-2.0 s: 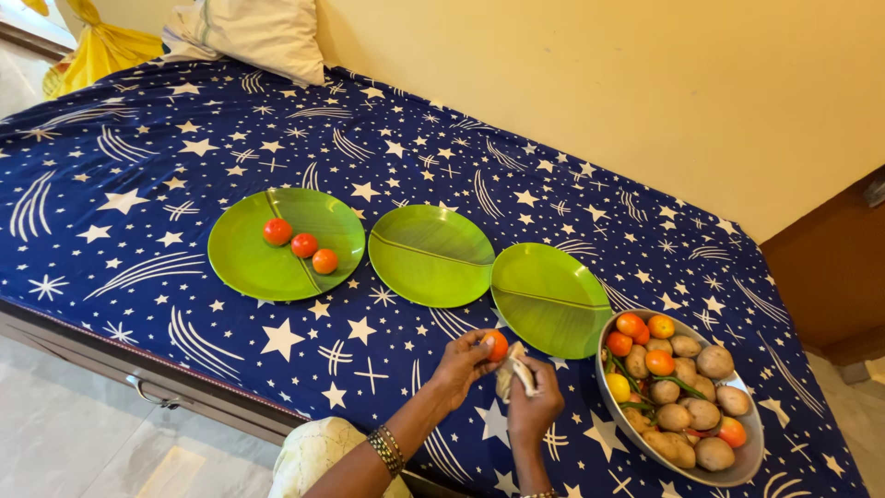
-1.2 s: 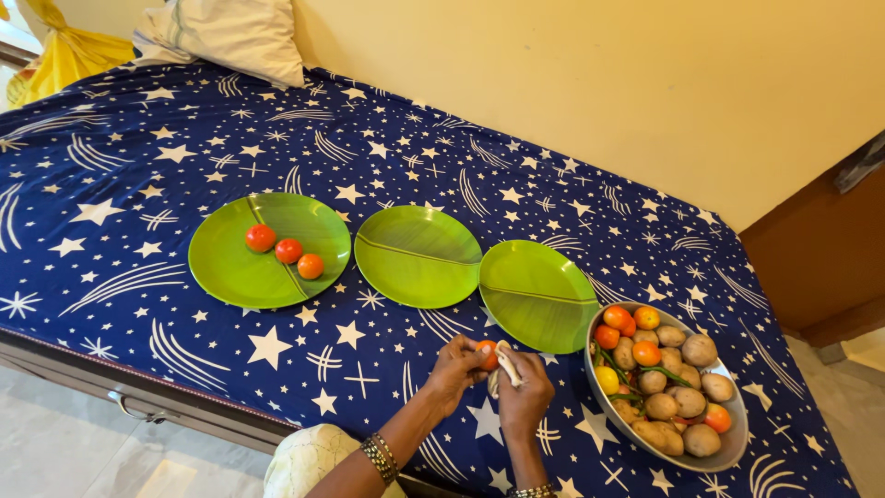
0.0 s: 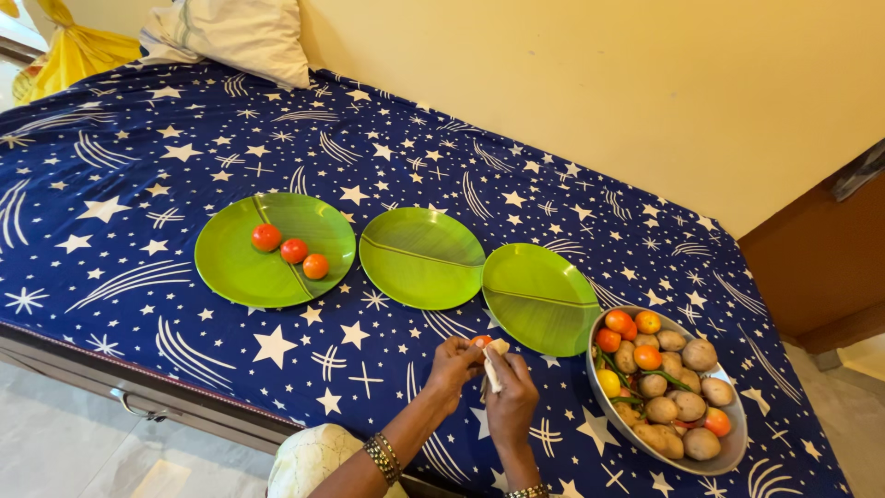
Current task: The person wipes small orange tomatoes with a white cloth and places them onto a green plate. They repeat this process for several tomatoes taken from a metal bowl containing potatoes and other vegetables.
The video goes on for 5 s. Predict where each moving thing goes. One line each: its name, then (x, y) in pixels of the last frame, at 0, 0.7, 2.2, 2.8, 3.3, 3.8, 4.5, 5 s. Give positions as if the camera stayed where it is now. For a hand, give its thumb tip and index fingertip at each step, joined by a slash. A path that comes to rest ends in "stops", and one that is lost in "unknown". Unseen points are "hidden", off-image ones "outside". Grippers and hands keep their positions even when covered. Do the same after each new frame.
left hand: (480, 341)/(477, 348) (480, 343)/(485, 345) (494, 369)/(486, 339) (486, 368)/(484, 341) (490, 369)/(485, 339) (492, 368)/(488, 338) (484, 353)/(490, 336) (486, 358)/(488, 336)

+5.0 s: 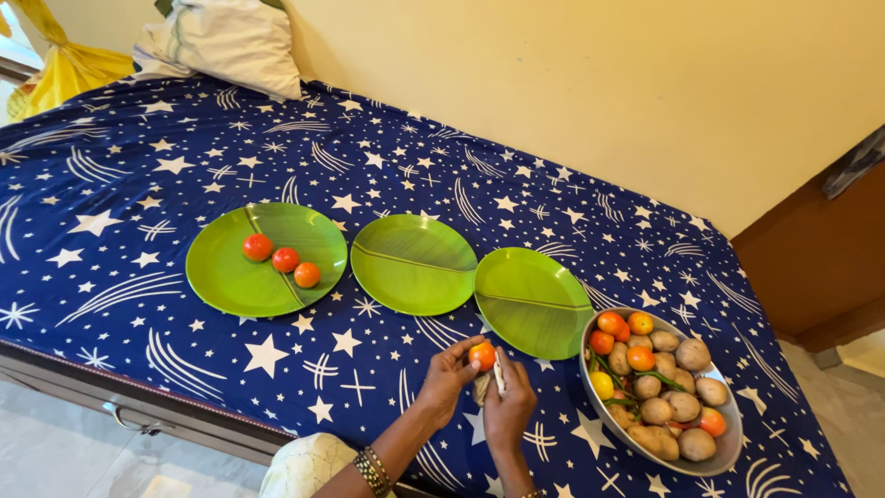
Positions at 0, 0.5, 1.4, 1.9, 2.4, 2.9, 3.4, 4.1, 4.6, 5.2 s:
white wiping cloth: (492, 378) (492, 365) (487, 359) (490, 352) (500, 362) (507, 369) (500, 374) (492, 383) (496, 382) (500, 381)
left hand: (481, 361)/(484, 339) (484, 372)/(483, 346) (480, 373)/(481, 342) (484, 370)/(478, 341) (490, 381)/(492, 355) (490, 381)/(497, 351) (487, 375)/(485, 344) (479, 386)/(483, 350) (481, 373)/(479, 343) (486, 381)/(483, 353)

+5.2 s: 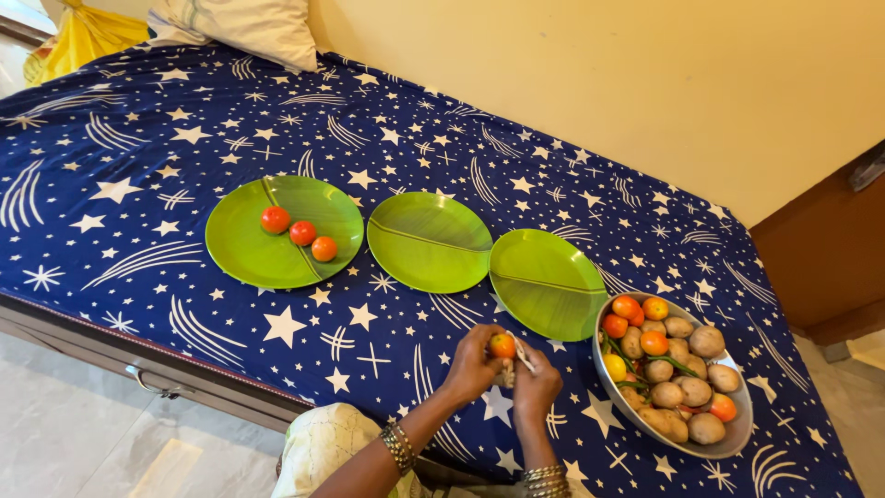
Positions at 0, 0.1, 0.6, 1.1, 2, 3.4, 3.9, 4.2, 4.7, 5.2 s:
orange-red tomato with yellow patch: (502, 346) (506, 352) (509, 338) (531, 366) (505, 334) (497, 330) (506, 344) (505, 339) (509, 346) (506, 334)
white wiping cloth: (517, 361) (518, 366) (519, 364) (529, 343) (521, 355) (516, 354) (520, 351) (519, 353) (525, 349) (519, 358)
left hand: (504, 360)/(503, 333) (507, 368)/(507, 338) (510, 353)/(510, 323) (529, 388)/(537, 356) (507, 349)/(504, 319) (516, 340)/(493, 319) (506, 351)/(498, 336) (507, 346)/(504, 324) (514, 356)/(503, 336) (515, 343)/(497, 328)
right hand: (519, 358)/(518, 339) (516, 355)/(516, 340) (520, 359)/(523, 345) (537, 353)/(536, 344) (522, 350)/(526, 339) (513, 347)/(515, 340) (517, 347)/(519, 336) stops

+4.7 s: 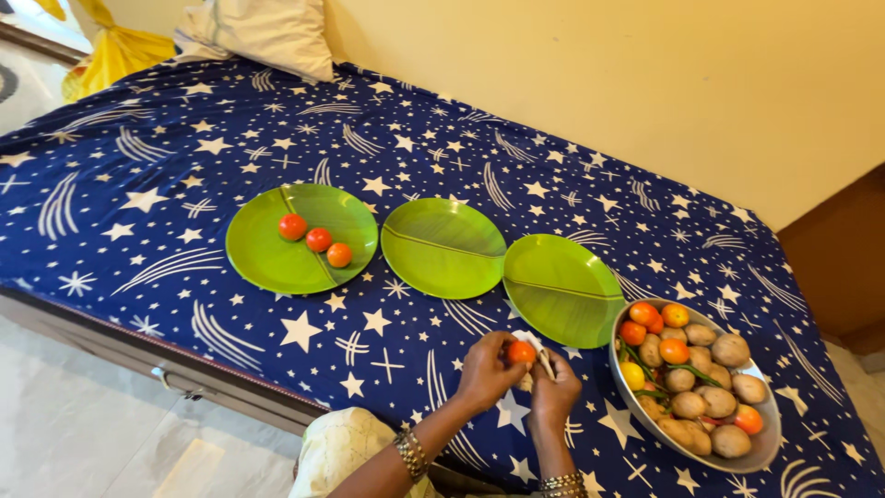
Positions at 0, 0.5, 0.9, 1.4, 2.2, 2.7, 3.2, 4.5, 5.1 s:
orange-red tomato with yellow patch: (520, 354) (517, 342) (517, 348) (522, 345) (522, 347) (521, 351) (524, 351) (519, 356) (504, 339)
white wiping cloth: (536, 357) (531, 366) (534, 363) (537, 362) (538, 363) (537, 363) (539, 367) (535, 361) (520, 365)
left hand: (524, 365)/(513, 344) (526, 351)/(507, 336) (526, 359)/(504, 346) (521, 343)/(521, 336) (521, 358)/(519, 330) (519, 362)/(518, 332) (524, 359)/(521, 338) (520, 360)/(509, 351) (510, 345)/(497, 333)

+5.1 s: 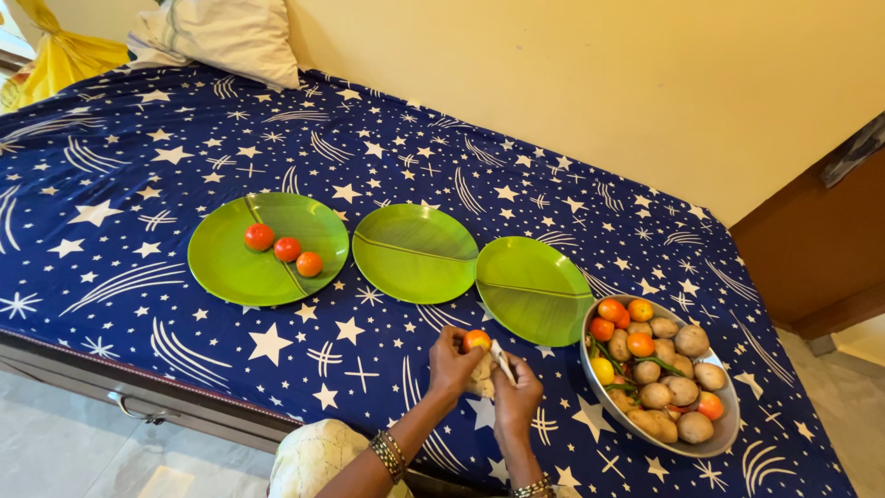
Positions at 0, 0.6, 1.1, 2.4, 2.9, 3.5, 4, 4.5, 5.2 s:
orange-red tomato with yellow patch: (476, 342) (483, 353) (383, 298) hidden hidden hidden hidden hidden hidden
white wiping cloth: (492, 367) (498, 366) (483, 361) (477, 354) (480, 359) stops
larger red tomato: (259, 237) (259, 237) (259, 237) (259, 237) (262, 235) (266, 234) (254, 223) (228, 217) (238, 238)
red tomato: (286, 249) (286, 249) (286, 249) (253, 236) (265, 235) (280, 242) (279, 238) (264, 233) (261, 232)
left hand: (482, 347)/(469, 336) (484, 361)/(473, 351) (391, 305)/(382, 287) (251, 238)/(246, 222) (242, 224)/(250, 216) (265, 232)/(276, 217) (275, 241)/(277, 227) (266, 249)/(255, 230) (234, 242)/(231, 233)

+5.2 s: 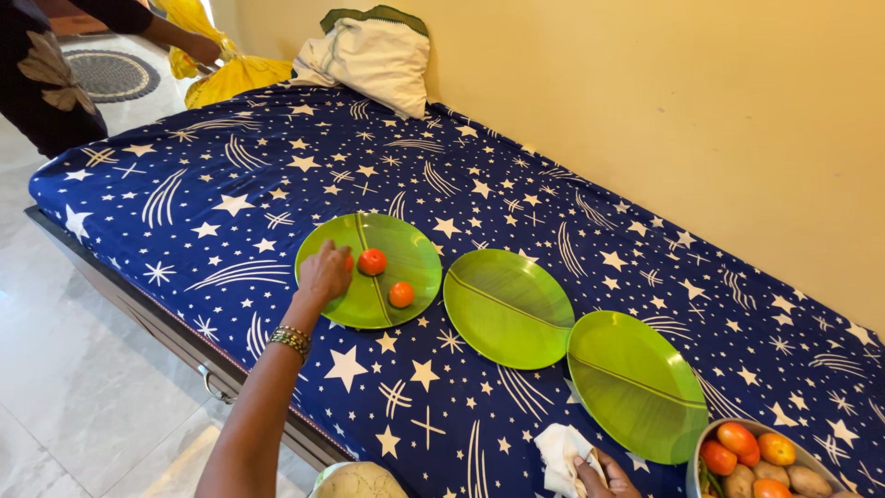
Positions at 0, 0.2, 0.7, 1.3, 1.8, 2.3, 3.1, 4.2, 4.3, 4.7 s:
white wiping cloth: (564, 457) (563, 456) (567, 458) (566, 458) (568, 460) (565, 458) (566, 458) (567, 457) (566, 457) (589, 442)
left hand: (346, 264)/(345, 254) (351, 276)/(357, 254) (399, 294)/(412, 276) (393, 298)/(398, 279) (400, 290)/(398, 272) (366, 302)/(358, 276) (375, 305)/(367, 280) (378, 302)/(357, 275) (380, 299)/(355, 271) (518, 359)/(500, 334)
right hand: (575, 452)/(579, 439) (577, 453)/(583, 441) (579, 455)/(582, 442) (579, 460)/(587, 447) (580, 460)/(589, 446) (577, 457)/(585, 445) (579, 459)/(588, 446) (580, 458)/(589, 446) (580, 457)/(590, 445) (606, 451)/(610, 429)

